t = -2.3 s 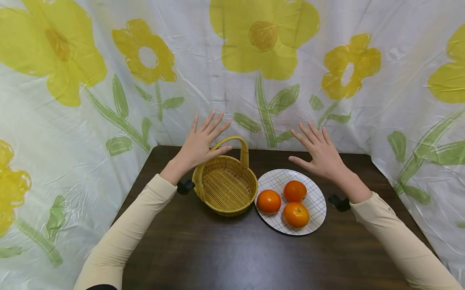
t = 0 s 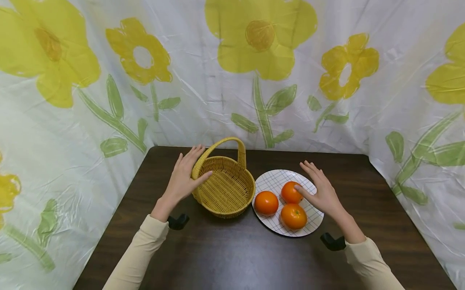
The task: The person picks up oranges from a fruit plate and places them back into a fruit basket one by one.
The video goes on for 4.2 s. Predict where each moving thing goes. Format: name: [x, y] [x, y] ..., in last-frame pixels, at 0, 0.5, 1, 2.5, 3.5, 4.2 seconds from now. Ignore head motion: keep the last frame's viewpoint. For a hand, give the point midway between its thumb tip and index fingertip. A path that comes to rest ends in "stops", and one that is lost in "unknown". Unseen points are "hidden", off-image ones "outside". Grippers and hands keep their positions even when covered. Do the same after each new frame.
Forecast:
orange with a pale stem mark: [293, 217] [293, 217] [293, 217] [293, 217] [293, 216] [293, 206]
left hand: [206, 160] [202, 166] [201, 175] [202, 190] unknown
right hand: [295, 176] [294, 182] [295, 190] [293, 211] [291, 215] [292, 204]

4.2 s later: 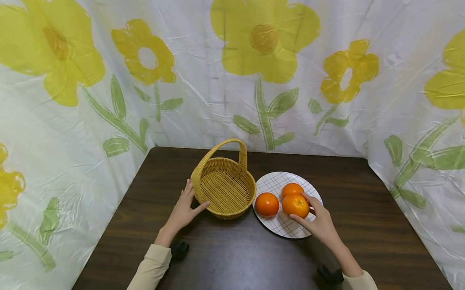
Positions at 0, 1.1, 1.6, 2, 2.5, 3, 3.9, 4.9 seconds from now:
orange with a pale stem mark: [295, 207] [272, 185] [265, 179] [256, 176] [247, 177] [240, 174] [233, 175] [231, 176]
right hand: [293, 205] [269, 182] [260, 176] [251, 173] [241, 174] [235, 171] [228, 173] [226, 174]

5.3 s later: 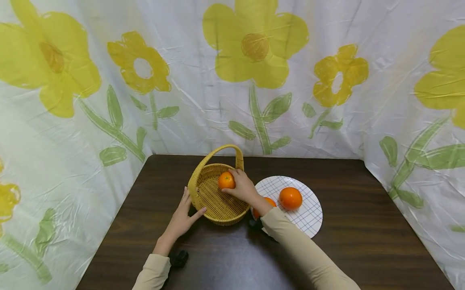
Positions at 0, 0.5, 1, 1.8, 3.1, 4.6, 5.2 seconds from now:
right hand: [223, 179] [223, 180] [227, 180] [238, 178] [258, 188] [260, 204] [259, 207]

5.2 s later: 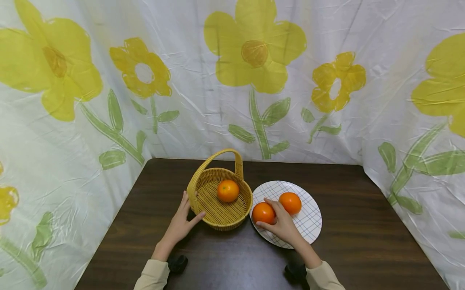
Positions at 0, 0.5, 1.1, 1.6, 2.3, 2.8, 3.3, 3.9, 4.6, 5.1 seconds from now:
smooth reddish orange: [264, 214] [264, 214] [264, 207] [264, 200] [257, 197] [251, 197] [243, 199] [235, 203] [229, 205] [225, 207]
right hand: [258, 211] [258, 212] [258, 205] [257, 198] [251, 194] [244, 194] [236, 196] [228, 201] [222, 203] [218, 205]

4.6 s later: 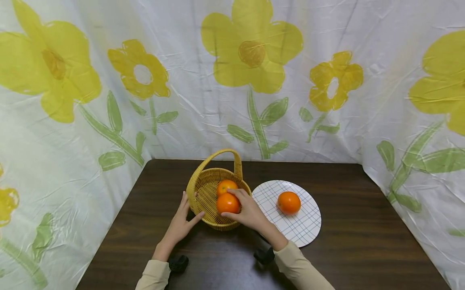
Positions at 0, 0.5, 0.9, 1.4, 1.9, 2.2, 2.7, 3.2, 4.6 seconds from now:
orange with a pale stem mark: [227, 189] [227, 189] [227, 189] [227, 189] [219, 186] stops
smooth reddish orange: [228, 205] [224, 207] [223, 207] [218, 207] [216, 207] stops
right hand: [221, 203] [217, 205] [215, 205] [211, 204] [208, 205] [207, 204] [206, 206] [206, 205] [220, 200]

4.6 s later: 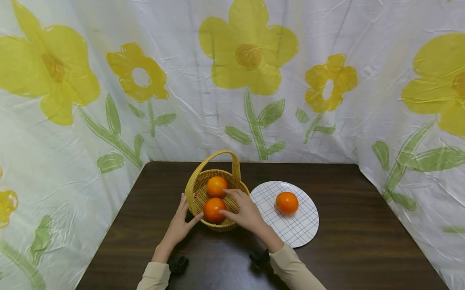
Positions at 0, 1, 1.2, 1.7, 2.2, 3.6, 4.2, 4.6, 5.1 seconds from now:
right hand: [219, 201] [240, 196] [244, 195] [253, 195] [263, 194] [281, 197] stops

